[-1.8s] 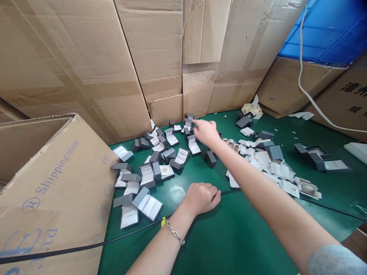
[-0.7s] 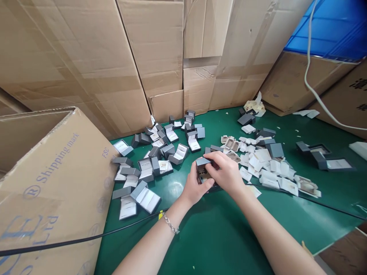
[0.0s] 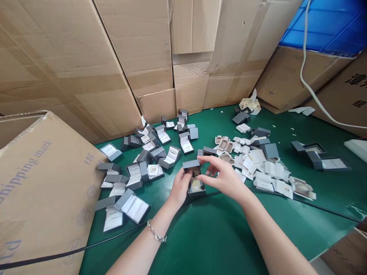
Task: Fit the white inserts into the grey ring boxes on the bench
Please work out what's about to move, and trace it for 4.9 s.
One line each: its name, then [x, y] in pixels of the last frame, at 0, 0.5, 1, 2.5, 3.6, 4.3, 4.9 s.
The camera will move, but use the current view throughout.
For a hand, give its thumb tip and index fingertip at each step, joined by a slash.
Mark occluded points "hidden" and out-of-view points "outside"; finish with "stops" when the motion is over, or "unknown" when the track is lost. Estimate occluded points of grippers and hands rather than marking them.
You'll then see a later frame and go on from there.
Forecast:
grey hinged ring box: [194, 180] [181, 162] [183, 162] [195, 169] [189, 170] [192, 170] [192, 170]
small white hinge liner: hidden hidden [230, 173] [197, 175] [189, 173] [194, 177] [191, 176]
left hand: [191, 169]/[194, 169] [181, 164]/[182, 166] [183, 164]/[183, 166] [194, 179]/[198, 170] [196, 178]/[195, 170] [199, 173]/[196, 167] [195, 177]/[195, 170]
right hand: [200, 174]/[197, 159] [224, 169]/[224, 170] [226, 176]/[229, 178] [204, 171]/[194, 171] [195, 174]/[191, 173] [203, 174]/[194, 175] [198, 174]/[195, 177]

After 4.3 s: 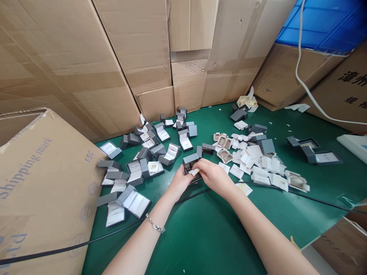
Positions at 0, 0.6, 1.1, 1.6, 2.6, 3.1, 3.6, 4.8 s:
small white hinge liner: [194, 172] [190, 172] [193, 170] [194, 171] [194, 162] [195, 167] [196, 167] [189, 160]
flat white lid insert: [224, 168] [224, 168] [224, 168] [224, 168] hidden hidden hidden [217, 157]
left hand: [198, 168]/[195, 163] [194, 173]/[194, 166] [196, 170]/[197, 163] [195, 172]/[197, 164] [194, 165]/[194, 161] [202, 171]/[195, 165] [202, 173]/[196, 167] [187, 160]/[188, 162]
right hand: [202, 169]/[194, 170] [198, 170]/[194, 172] [196, 167]/[198, 163] [194, 169]/[192, 162] [198, 164]/[195, 163] [198, 167]/[194, 165] [199, 168]/[196, 163] [217, 160]/[214, 160]

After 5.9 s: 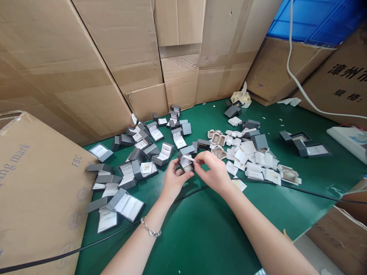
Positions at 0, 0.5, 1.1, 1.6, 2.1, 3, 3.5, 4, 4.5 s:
grey hinged ring box: [186, 160] [182, 158] [181, 159] [179, 159] [174, 160] [179, 155] stops
flat white lid insert: [188, 160] [185, 162] [185, 164] [179, 159] [173, 157] hidden hidden hidden hidden
white folded ring cushion insert: [218, 153] [218, 153] [218, 153] [218, 153] [217, 152] [214, 146] [195, 166] [186, 168] [185, 173]
left hand: [193, 172]/[182, 160] [191, 170]/[180, 159] [193, 172]/[178, 161] [184, 166]/[177, 159] [183, 166]/[176, 159] [180, 165]/[174, 156] [183, 165]/[188, 172] [180, 164]/[186, 169] [179, 163]/[179, 171]
right hand: [197, 162]/[194, 162] [193, 161]/[190, 162] [190, 161]/[188, 163] [188, 169]/[181, 166] [213, 154]/[220, 147] [213, 151]/[216, 137] [201, 162]/[192, 150] [189, 168]/[183, 159] [186, 180]/[181, 169]

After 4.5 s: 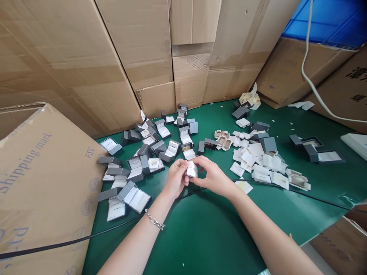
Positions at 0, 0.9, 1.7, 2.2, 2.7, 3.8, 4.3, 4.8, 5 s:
grey hinged ring box: [189, 151] [187, 155] [183, 159] [188, 162] [187, 161] [184, 163] stops
white folded ring cushion insert: [192, 170] [204, 162] [202, 158] [188, 166] [191, 162] [204, 151] [201, 153] [199, 157] [198, 161]
left hand: [187, 160]/[186, 168] [179, 168]/[177, 152] [174, 154]/[186, 154] [183, 156]/[192, 162] [186, 158]/[190, 161] [189, 162]/[188, 157] [190, 163]/[189, 159] [186, 166]/[187, 158] [189, 167]/[192, 161]
right hand: [193, 177]/[188, 166] [204, 166]/[197, 158] [200, 168]/[197, 154] [194, 173]/[187, 161] [196, 170]/[190, 161] [207, 153]/[207, 151] [204, 155]/[205, 154] [204, 156]/[203, 154] [200, 157]/[198, 155]

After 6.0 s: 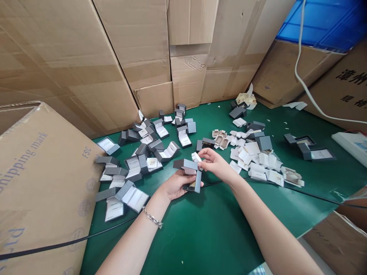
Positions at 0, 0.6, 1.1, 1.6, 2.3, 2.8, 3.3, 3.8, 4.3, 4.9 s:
grey hinged ring box: [190, 173] [188, 169] [190, 174] [190, 173] [192, 175] [191, 172] [188, 163] stops
white folded ring cushion insert: [197, 159] [196, 158] [200, 162] [197, 160] [201, 159] [203, 158] [194, 165] stops
left hand: [198, 176]/[199, 171] [195, 171]/[196, 166] [198, 177]/[199, 173] [199, 175]/[198, 170] [200, 178]/[199, 172] [197, 175]/[199, 166] [184, 160]/[191, 158] [189, 166]/[190, 156] [190, 169]/[189, 155] [193, 171]/[188, 153]
right hand: [198, 164]/[198, 156] [200, 157]/[192, 150] [203, 160]/[194, 157] [199, 164]/[195, 153] [200, 165]/[198, 153] [204, 164]/[202, 154] [195, 173]/[192, 161] [196, 171]/[192, 160] [199, 172]/[193, 161] [200, 174]/[193, 164]

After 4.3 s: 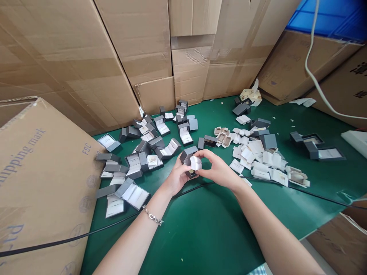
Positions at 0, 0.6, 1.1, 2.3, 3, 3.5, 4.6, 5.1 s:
grey hinged ring box: [189, 161] [192, 162] [192, 161] [189, 162] [188, 162] [188, 162] [192, 158] [184, 154]
left hand: [191, 167]/[190, 153] [194, 169]/[189, 150] [192, 173]/[192, 153] [193, 174]/[190, 151] [194, 172]/[191, 154] [196, 174]/[191, 152] [193, 166]/[193, 157] [185, 160]/[187, 155]
right hand: [200, 171]/[194, 159] [201, 172]/[194, 162] [195, 176]/[189, 164] [196, 172]/[189, 173] [198, 171]/[186, 163] [199, 172]/[188, 166] [195, 166]/[189, 166] [187, 171]/[180, 158]

